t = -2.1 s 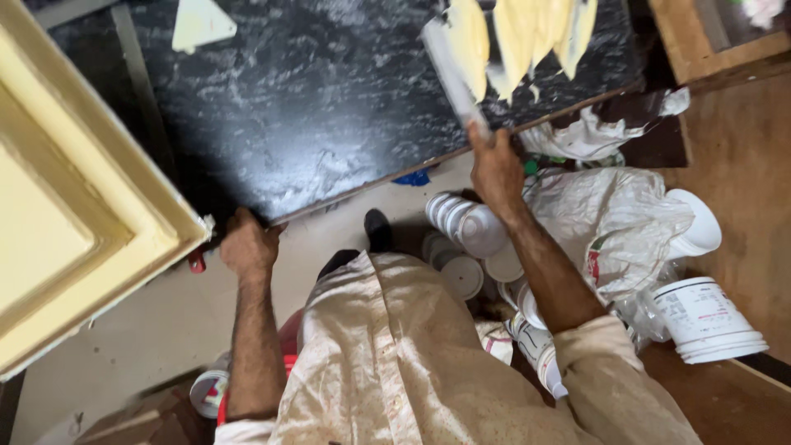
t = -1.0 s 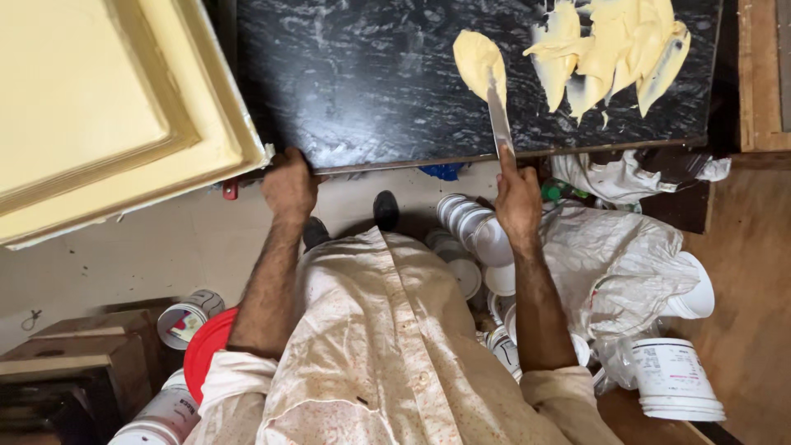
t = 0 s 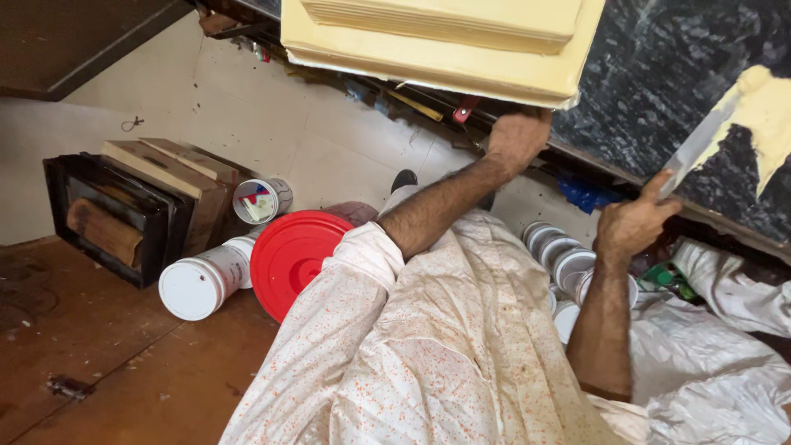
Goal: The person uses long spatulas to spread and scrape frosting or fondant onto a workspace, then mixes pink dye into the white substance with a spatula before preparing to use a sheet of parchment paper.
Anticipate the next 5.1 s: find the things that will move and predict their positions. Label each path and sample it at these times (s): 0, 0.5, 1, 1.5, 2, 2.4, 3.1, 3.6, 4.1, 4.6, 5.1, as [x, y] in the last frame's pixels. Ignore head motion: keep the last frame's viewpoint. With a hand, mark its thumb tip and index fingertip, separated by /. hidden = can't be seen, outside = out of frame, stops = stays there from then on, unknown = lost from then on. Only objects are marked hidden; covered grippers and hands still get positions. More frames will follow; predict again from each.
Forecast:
long metal spatula with blue handle: [691, 151] [673, 149] [675, 146] [678, 148] [673, 149] [664, 178] [784, 173] outside outside outside outside
left hand: [539, 124]/[537, 104] [541, 141]/[536, 112] [543, 144]/[536, 110] [541, 140]/[537, 113] [536, 141]/[535, 127] [537, 141]/[537, 128] [536, 144]/[538, 131] [532, 141]/[531, 132] [531, 142]/[530, 137] [529, 142]/[529, 133] [516, 148]/[511, 147]
right hand: [633, 204]/[674, 167] [626, 192]/[654, 168] [629, 190]/[657, 167] [631, 192]/[658, 169] [633, 195]/[657, 171] [654, 206]/[641, 197] [714, 216]/[737, 196] [767, 247]/outside [762, 248]/outside [762, 257]/outside [737, 254]/[775, 245]

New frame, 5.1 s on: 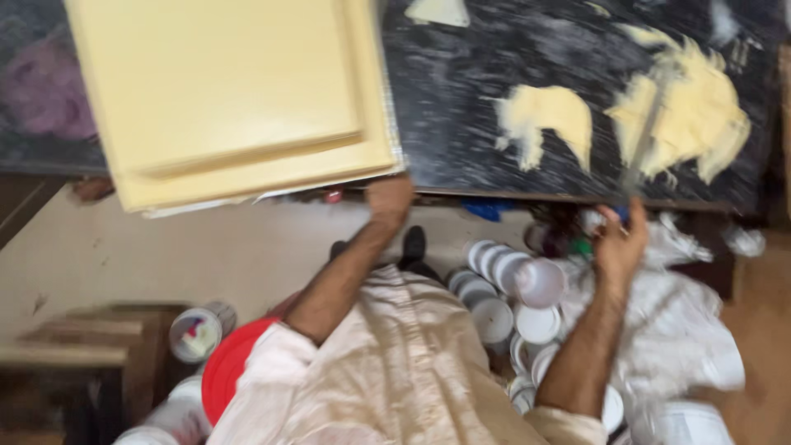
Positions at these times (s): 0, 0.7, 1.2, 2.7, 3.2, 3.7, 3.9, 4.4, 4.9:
long metal spatula with blue handle: [639, 155] [532, 147] [594, 136] [606, 162] [604, 156] [502, 179] [573, 142] [683, 157] [610, 152]
left hand: [403, 186]/[400, 186] [393, 176]/[393, 174] [408, 192]/[390, 177] [420, 188]/[402, 174] [424, 191]/[403, 178] [416, 186]/[400, 170] [407, 180]/[397, 170] [411, 187]/[398, 175] [403, 187]/[398, 179]
right hand: [608, 214]/[632, 196] [522, 198]/[539, 184] [563, 196]/[586, 172] [595, 221]/[609, 191] [582, 196]/[606, 180] [521, 217]/[511, 193] [571, 199]/[583, 172] [660, 216]/[687, 189] [589, 207]/[607, 190]

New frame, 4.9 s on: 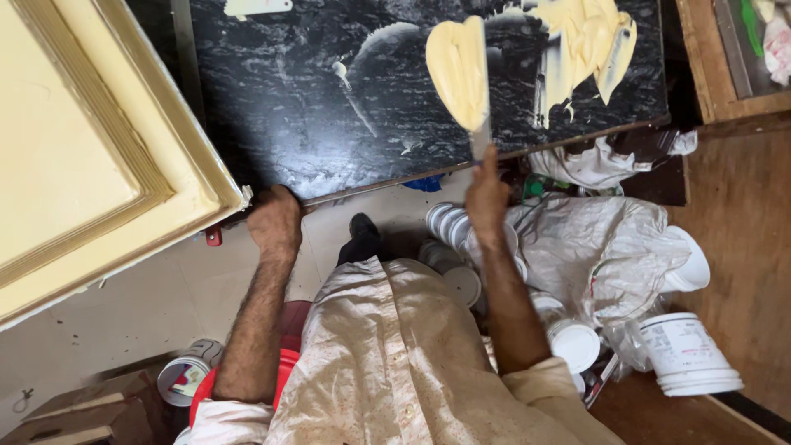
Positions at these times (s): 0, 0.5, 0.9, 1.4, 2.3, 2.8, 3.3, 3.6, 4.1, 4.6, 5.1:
long metal spatula with blue handle: [481, 114] [416, 152] [506, 114] [412, 125] [374, 153] [355, 149] [519, 95] [480, 84] [377, 125] [342, 155] [322, 180]
square two-tier yellow cake on a board: [74, 142] [74, 142] [74, 142] [74, 142] [74, 142] [74, 142] [74, 142] [74, 142] outside [35, 122] [48, 102]
left hand: [289, 207]/[279, 202] [281, 194]/[274, 193] [284, 202]/[274, 196] [297, 207]/[273, 196] [293, 207]/[267, 202] [293, 209]/[268, 202] [300, 208]/[271, 198] [261, 250]/[272, 251] [103, 243]/[129, 209] [90, 235]/[117, 209] [80, 230]/[110, 204]
right hand: [478, 175]/[492, 153] [435, 191]/[432, 166] [504, 159]/[515, 136] [423, 194]/[419, 156] [401, 213]/[407, 185] [379, 194]/[382, 164] [506, 158]/[525, 128] [483, 164]/[496, 131] [389, 197]/[391, 163] [346, 219]/[342, 189] [331, 220]/[329, 220]

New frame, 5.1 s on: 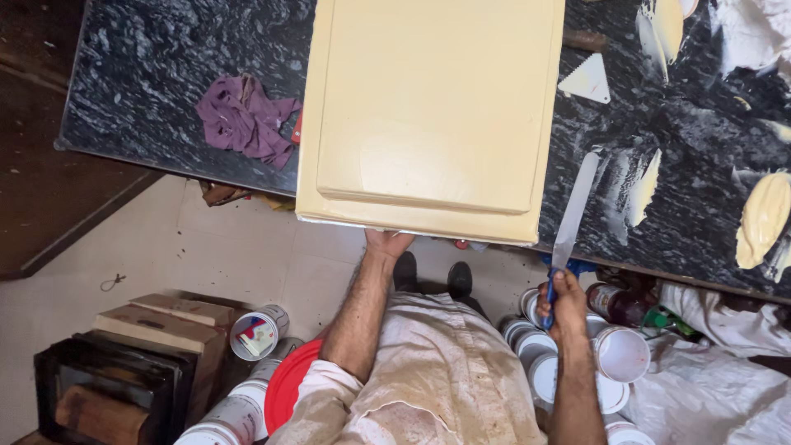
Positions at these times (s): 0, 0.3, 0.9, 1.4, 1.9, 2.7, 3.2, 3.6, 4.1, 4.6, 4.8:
long metal spatula with blue handle: [567, 235] [564, 237] [633, 241] [700, 249] outside outside outside outside outside [627, 264] [657, 271]
square two-tier yellow cake on a board: [433, 99] [410, 89] [383, 81] [366, 83] [378, 139] [378, 139] [378, 139] [378, 139] [378, 139] [354, 123] [350, 134]
left hand: [372, 192]/[400, 182] [355, 181]/[386, 170] [332, 175]/[362, 162] [342, 195]/[367, 176] [359, 239]/[380, 209] [372, 293]/[390, 260] [375, 280]/[394, 250] [349, 305]/[368, 275] [321, 257]/[344, 231] [336, 219]/[363, 191] [315, 224]/[343, 192]
right hand: [561, 272]/[553, 269] [558, 276]/[548, 275] [620, 283]/[605, 292] [669, 292]/[660, 300] [750, 289]/[739, 293] outside outside outside outside [615, 319]/[630, 299] [635, 320]/[659, 299]

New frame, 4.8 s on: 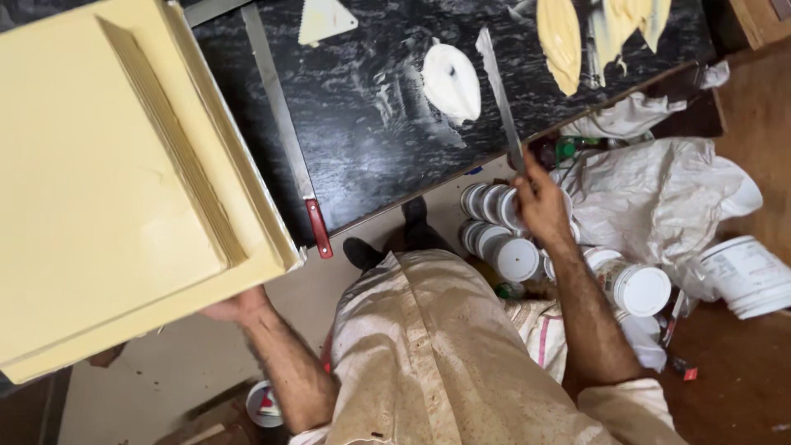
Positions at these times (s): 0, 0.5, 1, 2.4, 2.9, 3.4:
long metal spatula with blue handle: [508, 121] [602, 13] outside [547, 110] [565, 120] [536, 85]
square two-tier yellow cake on a board: [111, 185] [79, 192] [87, 181] [117, 148] stops
left hand: [174, 285]/[182, 237] [141, 283]/[157, 238] [177, 292]/[177, 259] unknown
right hand: [518, 178]/[525, 145] [609, 55]/[612, 23] outside [527, 127]/[537, 107] [533, 145]/[548, 132] [530, 111]/[526, 109]

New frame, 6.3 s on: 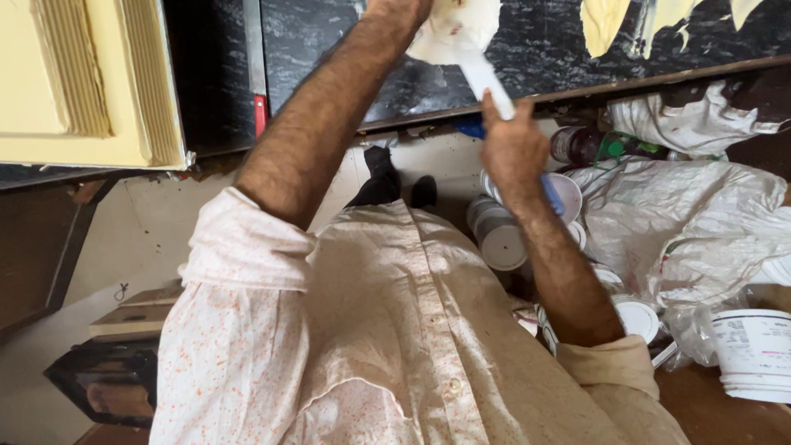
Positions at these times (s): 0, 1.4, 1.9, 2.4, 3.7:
long metal spatula with blue handle: [497, 99] [499, 49] [406, 67] [503, 75] [431, 98]
right hand: [490, 118]/[488, 87] [494, 102]/[497, 71] [416, 117]/[414, 85] [500, 120]/[503, 87] [430, 116]/[430, 88]

